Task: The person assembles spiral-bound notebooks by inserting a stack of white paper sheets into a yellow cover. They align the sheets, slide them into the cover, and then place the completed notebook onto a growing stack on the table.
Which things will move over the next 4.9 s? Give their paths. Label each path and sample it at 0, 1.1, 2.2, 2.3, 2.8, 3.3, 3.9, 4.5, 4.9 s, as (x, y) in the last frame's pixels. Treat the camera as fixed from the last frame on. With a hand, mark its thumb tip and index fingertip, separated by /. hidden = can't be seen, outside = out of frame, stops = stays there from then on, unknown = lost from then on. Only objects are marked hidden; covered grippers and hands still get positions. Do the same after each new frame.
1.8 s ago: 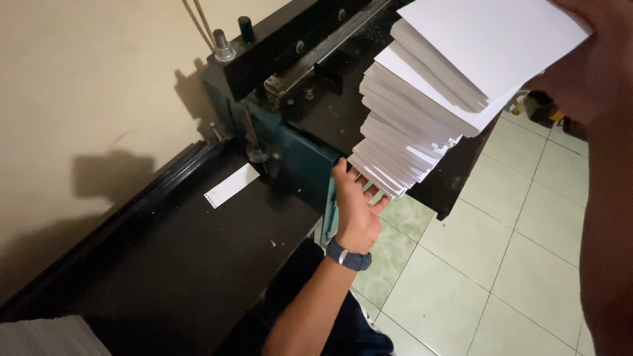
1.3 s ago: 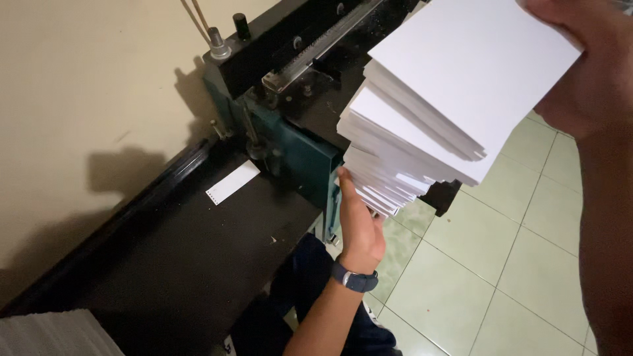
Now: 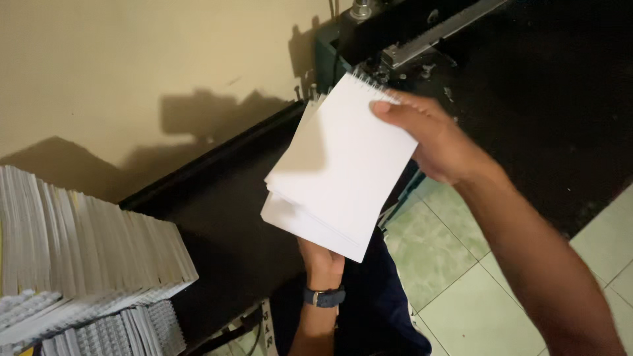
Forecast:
stack of white spiral notebooks: (336, 170) (331, 167) (335, 169) (342, 163) (350, 156) (335, 172) stops
spiral notebook with yellow cover: hidden hidden hidden hidden hidden (335, 139) (227, 271) (245, 286) (251, 287)
left hand: (291, 219)/(311, 198) (326, 248)/(322, 234) (307, 219)/(300, 205) (314, 210)/(308, 194) (311, 207)/(303, 189) (301, 232)/(300, 213) (198, 280)/(207, 261) (228, 275)/(230, 259) (232, 274)/(233, 260)
right hand: (382, 114)/(358, 114) (337, 119)/(326, 131) (381, 157)/(364, 154) (386, 154)/(369, 150) (410, 148)/(400, 131) (340, 190)/(342, 152) (267, 270)/(265, 272) (228, 261)/(221, 254) (247, 252)/(244, 248)

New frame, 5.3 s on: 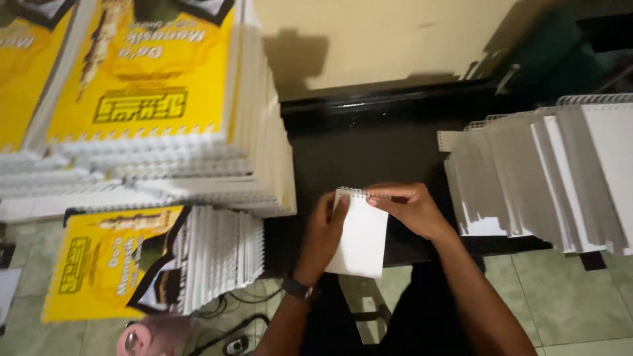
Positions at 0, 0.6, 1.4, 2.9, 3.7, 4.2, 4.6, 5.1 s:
spiral notebook with yellow cover: (358, 232) (362, 172) (358, 138) (359, 138) (364, 144) (383, 209) (381, 225) (386, 225)
left hand: (349, 203)/(347, 199) (349, 156)/(334, 140) (350, 174)/(349, 158) (351, 174)/(349, 159) (356, 187)/(347, 167) (341, 209)/(343, 195) (345, 218)/(339, 210) (347, 222)/(350, 212)
right hand: (371, 209)/(369, 195) (364, 146)/(361, 139) (370, 176)/(368, 157) (376, 174)/(375, 161) (367, 161)/(374, 159) (406, 206)/(401, 195) (394, 231)/(400, 217) (395, 227)/(406, 223)

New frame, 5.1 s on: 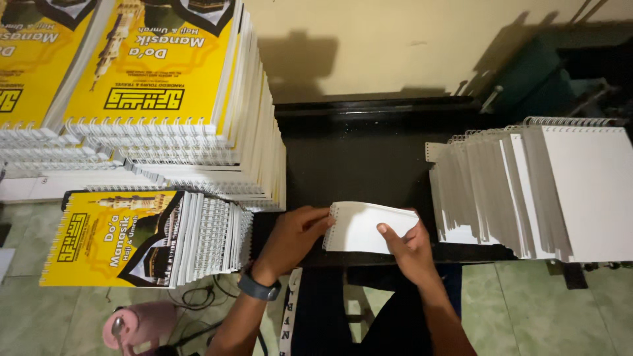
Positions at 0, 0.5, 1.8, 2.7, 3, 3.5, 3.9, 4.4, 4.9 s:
spiral notebook with yellow cover: (370, 227) (370, 227) (344, 240) (349, 291) (367, 279) (327, 333) (229, 320) (102, 247) (114, 239)
left hand: (333, 222)/(337, 213) (338, 219)/(331, 213) (333, 244)/(353, 236) (331, 285)/(349, 268) (300, 306)/(295, 257) outside/(296, 319) outside/(119, 333) (47, 289)/(2, 266) (33, 263)/(42, 222)
right hand: (379, 230)/(390, 227) (381, 231)/(396, 231) (341, 298)/(343, 258) (376, 274)/(371, 261) (405, 258)/(401, 246) (333, 310)/(326, 300) (325, 320)/(299, 268) (169, 237)/(186, 192) (164, 301)/(165, 239)

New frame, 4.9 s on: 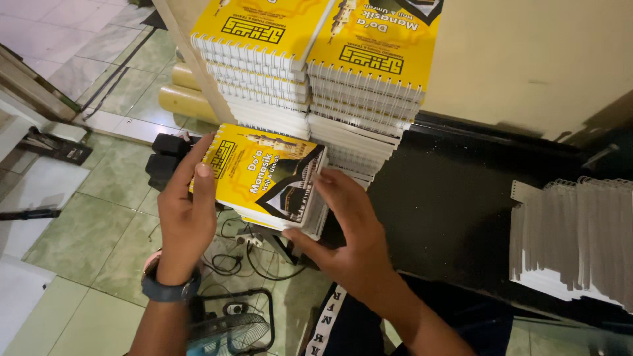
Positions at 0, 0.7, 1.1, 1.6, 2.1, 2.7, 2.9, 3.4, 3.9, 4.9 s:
spiral notebook with yellow cover: (262, 175) (256, 174) (255, 173) (243, 172) stops
spiral notebook with yellow cover: hidden hidden hidden hidden hidden (468, 247) (458, 242) (461, 239) (457, 213) (457, 148)
left hand: (207, 172)/(211, 144) (202, 168)/(206, 144) (195, 172)/(204, 153) (192, 216)/(175, 184) (422, 303)/(427, 293) (427, 247)/(428, 246) (425, 245)/(422, 247) (426, 242)/(420, 248) (427, 218)/(417, 210) (428, 189)/(426, 171)
right hand: (290, 239)/(315, 186) (291, 232)/(311, 188) (284, 228)/(310, 184) unknown

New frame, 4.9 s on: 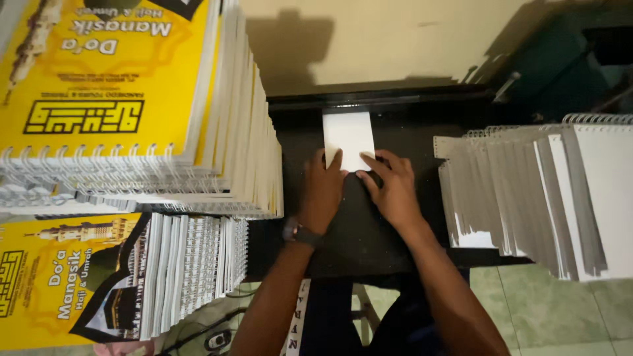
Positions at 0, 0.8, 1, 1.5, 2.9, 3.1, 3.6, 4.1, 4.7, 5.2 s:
spiral notebook with yellow cover: (348, 140) (349, 142) (349, 143) (350, 142) (362, 216) (363, 232) (367, 235) (367, 236) (368, 237) (372, 232)
left hand: (347, 178)/(341, 159) (339, 176)/(337, 162) (339, 179)/(337, 164) (341, 177)/(338, 161) (318, 230)/(305, 208) (320, 231)/(322, 222) (328, 238)/(326, 228) (333, 233)/(324, 226) (331, 232)/(326, 225) (339, 245)/(329, 238)
right hand: (361, 183)/(362, 163) (361, 178)/(364, 163) (360, 181)/(363, 163) (361, 180)/(364, 163) (388, 212)/(382, 199) (384, 227)/(383, 221) (378, 235)/(389, 234) (377, 235)/(391, 236) (378, 236)/(391, 236) (383, 232)/(393, 229)

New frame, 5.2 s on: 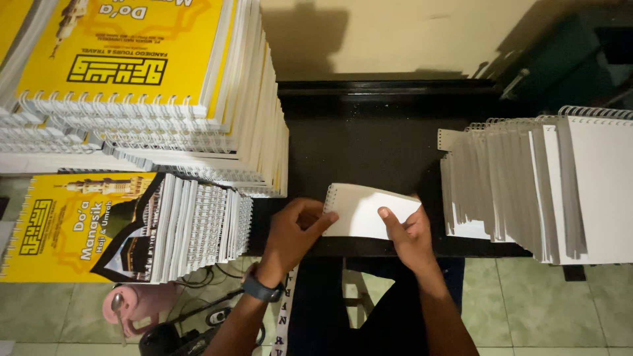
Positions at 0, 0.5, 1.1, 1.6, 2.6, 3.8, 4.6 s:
spiral notebook with yellow cover: (370, 212) (356, 208) (334, 245) (330, 276) (48, 276) (90, 232) (151, 211)
short stack of yellow spiral notebooks: (136, 227) (136, 227) (136, 227) (136, 227) (136, 227) (144, 227) (189, 212)
left hand: (337, 222)/(329, 216) (335, 228)/(329, 199) (310, 247)/(338, 248) (320, 286)/(338, 257) outside outside/(14, 169) (87, 221)/(124, 195)
right hand: (380, 213)/(390, 210) (363, 254)/(373, 237) (412, 219)/(423, 218) (348, 258)/(349, 235) (356, 233)/(344, 227) (192, 317)/(167, 242) (195, 275)/(175, 184)

